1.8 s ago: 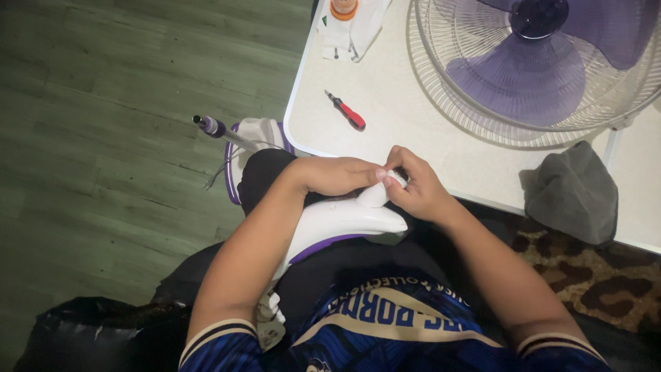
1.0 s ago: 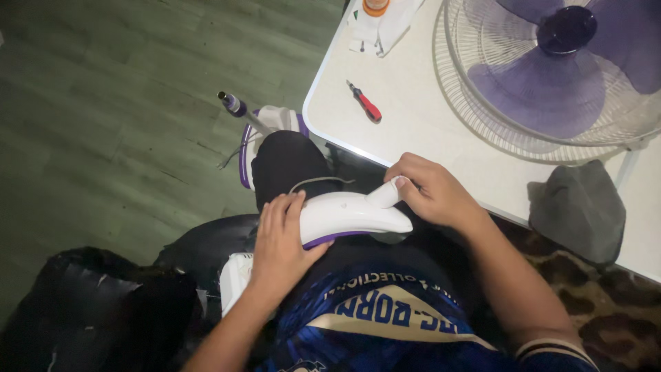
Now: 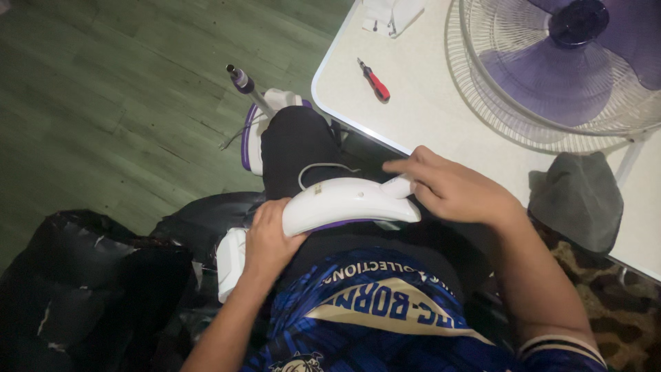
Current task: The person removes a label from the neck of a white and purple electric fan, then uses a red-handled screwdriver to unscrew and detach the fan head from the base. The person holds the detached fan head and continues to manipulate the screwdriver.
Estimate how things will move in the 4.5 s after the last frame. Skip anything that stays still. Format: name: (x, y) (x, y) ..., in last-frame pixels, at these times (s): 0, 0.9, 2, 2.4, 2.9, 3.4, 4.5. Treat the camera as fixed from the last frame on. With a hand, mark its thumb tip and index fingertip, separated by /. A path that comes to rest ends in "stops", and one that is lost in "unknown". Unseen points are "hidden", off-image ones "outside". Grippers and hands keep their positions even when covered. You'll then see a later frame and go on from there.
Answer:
white fan motor head with neck: (318, 205) (311, 143) (333, 141) (328, 147) (329, 149) (322, 153) (329, 149)
red-handled screwdriver: (375, 82) (375, 82) (375, 82) (375, 82) (375, 82) (375, 82) (460, 121)
left hand: (308, 229)/(290, 201) (268, 133)/(263, 109) (297, 145)/(295, 115) (298, 154)/(296, 121) (295, 163)/(295, 126) (292, 169)/(289, 131) (298, 164)/(296, 126)
right hand: (422, 188)/(393, 172) (452, 191)/(461, 157) (450, 173)/(456, 146) (435, 178)/(436, 158) (445, 127)/(449, 96) (360, 99)/(370, 69) (470, 119)/(465, 96)

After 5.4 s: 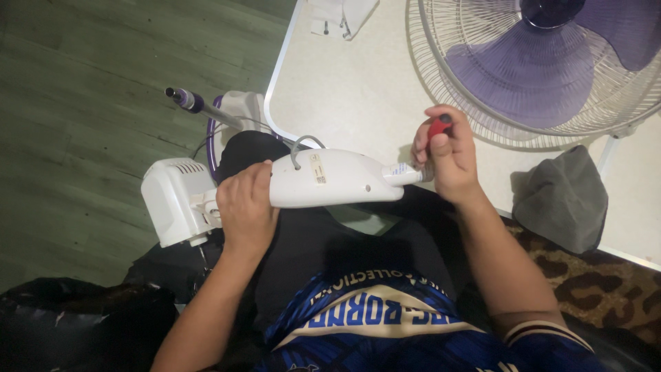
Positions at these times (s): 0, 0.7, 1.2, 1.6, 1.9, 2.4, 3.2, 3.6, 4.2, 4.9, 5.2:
white fan motor head with neck: (308, 179) (310, 185) (302, 178) (302, 178) (301, 177) (300, 175) (297, 173) (297, 173) (281, 187) (272, 191) (268, 194)
red-handled screwdriver: (436, 131) (445, 138) (467, 120) (441, 122) (408, 132) (454, 97) (416, 108) (409, 104) stops
left hand: (277, 195)/(269, 161) (278, 202)/(271, 168) (275, 201)/(263, 165) (273, 198)/(263, 166) (274, 200)/(262, 165) (273, 201)/(261, 163) (275, 198)/(258, 163) (279, 197)/(260, 162) (280, 200)/(257, 164) (212, 216)/(242, 209) (205, 199)/(234, 199)
right hand: (437, 138)/(429, 115) (453, 137)/(450, 120) (484, 114)/(480, 103) (445, 127)/(439, 105) (403, 141)/(399, 124) (459, 101)/(463, 80) (422, 138)/(423, 126) (444, 143)/(437, 120) (325, 210)/(289, 160) (312, 219)/(273, 181) (312, 222)/(275, 185)

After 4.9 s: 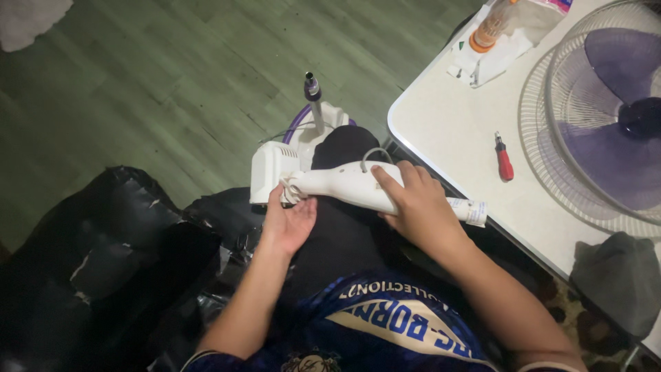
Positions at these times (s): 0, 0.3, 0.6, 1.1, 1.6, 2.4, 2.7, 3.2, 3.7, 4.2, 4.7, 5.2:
white fan motor head with neck: (349, 184) (348, 183) (346, 183) (334, 169) (292, 88) outside outside (276, 5) (286, 8) (279, 11) (284, 12) (276, 9)
left hand: (280, 186)/(303, 192) (286, 168)/(307, 179) (290, 163)/(306, 164) (280, 143)/(281, 130) (247, 36)/(183, 2) outside outside outside outside outside outside outside
right hand: (384, 216)/(374, 168) (383, 219)/(375, 172) (378, 218)/(368, 177) (366, 212)/(372, 173) (340, 173)/(357, 118) (318, 55)/(309, 17) (310, 53)/(301, 19) (307, 47)/(302, 28) (308, 48)/(305, 38) (314, 53)/(306, 36) (317, 65)/(312, 40) (319, 70)/(310, 37)

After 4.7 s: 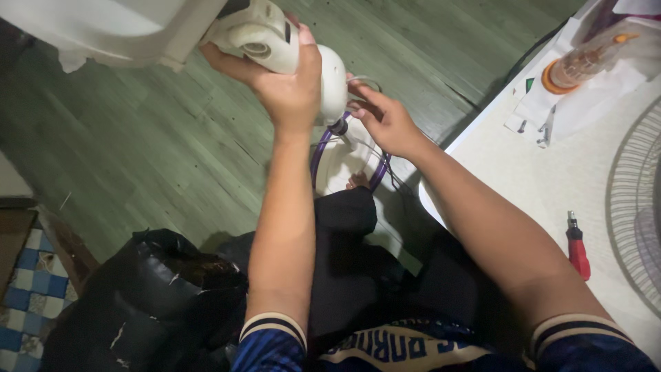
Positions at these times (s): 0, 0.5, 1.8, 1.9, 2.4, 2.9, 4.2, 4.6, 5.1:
white fan motor head with neck: (322, 72) (312, 68) (317, 70) (321, 68) (322, 62) (310, 62) (323, 57) (322, 61) (315, 64)
left hand: (303, 31)/(196, 27) (293, 24)/(187, 16) (307, 48)/(275, 25) (312, 48)/(280, 28) (314, 37)/(282, 18) (296, 37)/(266, 19) (313, 28)/(280, 17) (316, 28)/(285, 21) (299, 34)/(269, 25)

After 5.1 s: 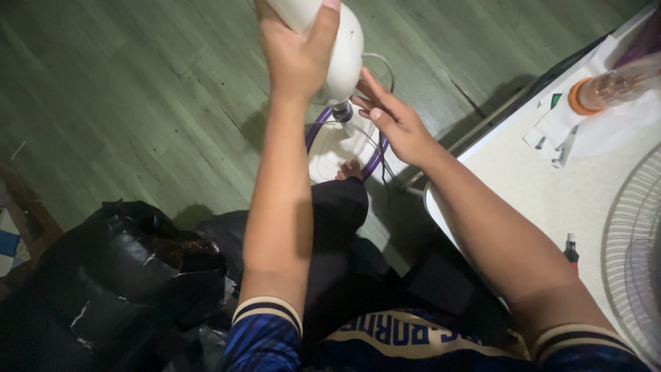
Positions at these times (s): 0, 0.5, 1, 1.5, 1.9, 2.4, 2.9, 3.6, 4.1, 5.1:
white fan motor head with neck: (339, 41) (345, 46) (343, 46) (347, 48) (340, 50) (348, 55) (364, 58) (386, 46) stops
red-handled screwdriver: (572, 257) (572, 257) (572, 257) (572, 257) (572, 257) (572, 257) (572, 257) (572, 257) (572, 257) (566, 273)
short dark screw: (540, 143) (540, 143) (540, 143) (540, 143) (540, 143) (540, 143) hidden hidden (530, 231) (550, 240)
left hand: (330, 3)/outside (333, 9)/outside (331, 8)/outside (345, 16)/outside (338, 20)/outside (366, 42)/(339, 16) (378, 41)/outside (452, 130)/(447, 110) (542, 233)/(538, 226) (555, 237)/(560, 233)
right hand: (372, 109)/(367, 68) (377, 110)/(370, 84) (371, 116)/(358, 93) (371, 112)/(358, 91) (406, 93)/(392, 81) (420, 89)/(412, 61) (555, 145)/(567, 128) (547, 181)/(558, 178) (548, 257)/(577, 249) (566, 305)/(582, 248)

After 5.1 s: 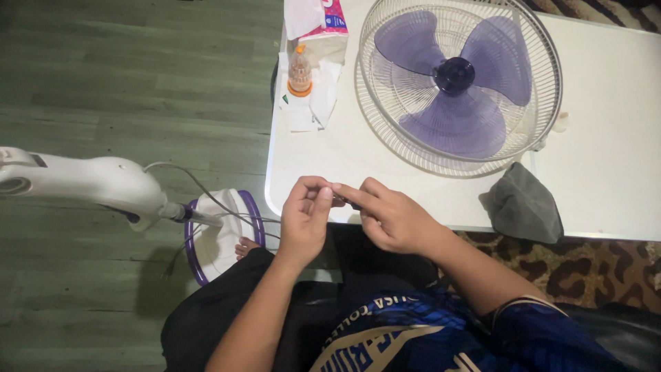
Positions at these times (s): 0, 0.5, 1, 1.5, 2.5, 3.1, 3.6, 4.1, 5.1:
white fan motor head with neck: (98, 183) (98, 183) (98, 183) (98, 183) (98, 183) (112, 180) (102, 179) (109, 179) (106, 185)
red-handled screwdriver: (351, 203) (350, 198) (340, 191) hidden hidden hidden hidden hidden hidden
short dark screw: (335, 192) (336, 191) (333, 188) (334, 187) (255, 183) hidden hidden hidden hidden
left hand: (326, 190)/(330, 185) (327, 188)/(333, 183) (325, 186)/(329, 183) (325, 185)/(326, 180) (250, 181)/(256, 182) (168, 187)/(100, 183) (156, 191)/(103, 177) (161, 196)/(109, 181) (163, 191)/(99, 180)
right hand: (372, 219)/(334, 185) (378, 216)/(338, 183) (373, 212)/(335, 182) (365, 209)/(334, 183) (285, 191)/(261, 179) (213, 201)/(209, 198) (207, 200)/(199, 200) (205, 200)/(196, 200) (202, 198)/(193, 196)

